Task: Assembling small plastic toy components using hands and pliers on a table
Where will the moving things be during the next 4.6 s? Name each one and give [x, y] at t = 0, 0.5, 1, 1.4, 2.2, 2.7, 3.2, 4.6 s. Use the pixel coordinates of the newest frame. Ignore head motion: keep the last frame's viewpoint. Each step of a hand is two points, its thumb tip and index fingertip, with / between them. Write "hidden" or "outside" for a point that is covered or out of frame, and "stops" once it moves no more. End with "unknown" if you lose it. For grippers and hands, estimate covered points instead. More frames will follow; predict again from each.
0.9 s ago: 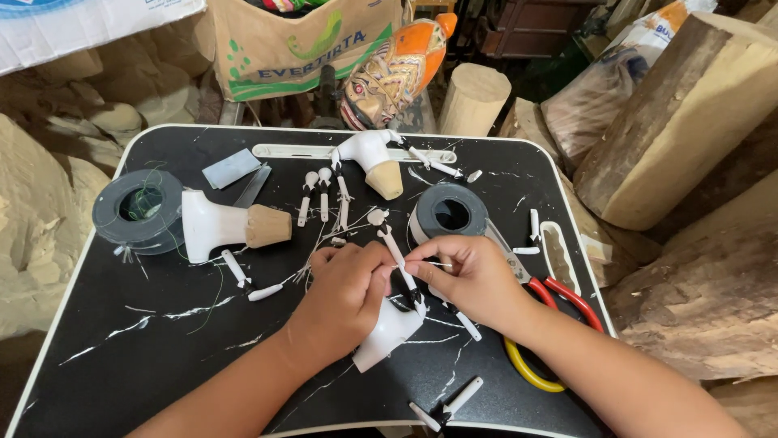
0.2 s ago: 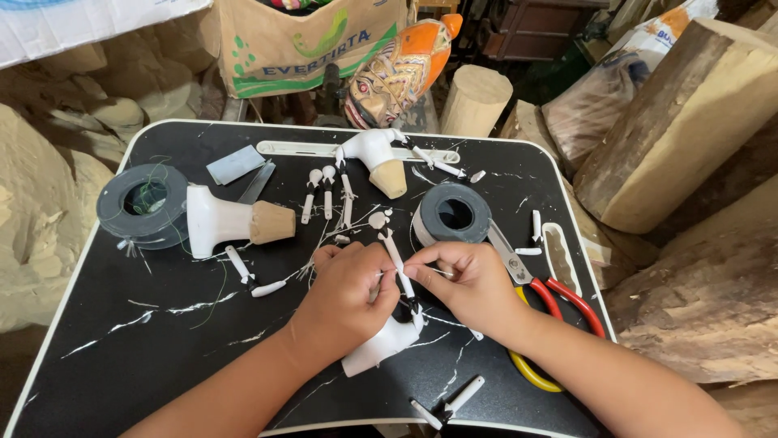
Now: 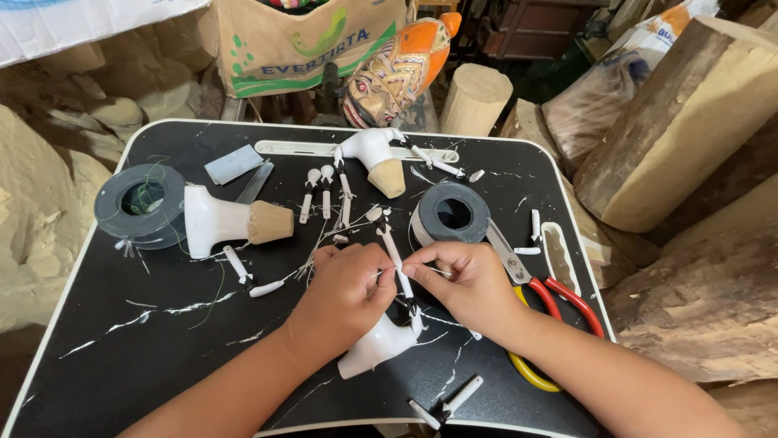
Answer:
white puppet torso with jointed arm and string: [385, 336] [389, 325] stops
left hand: [393, 277]/[388, 276] [390, 274]/[388, 273] [392, 272]/[392, 269] [388, 263]/[388, 260] [382, 262]/[402, 261] [399, 269]/[388, 243] [394, 269]/[394, 230] [391, 264]/[385, 262]
right hand: [407, 273]/[402, 269] [411, 264]/[406, 259] [438, 251]/[434, 245] [444, 230]/[433, 225] [418, 251]/[417, 253] [410, 258]/[404, 267] [400, 267]/[398, 270] [411, 260]/[410, 261]

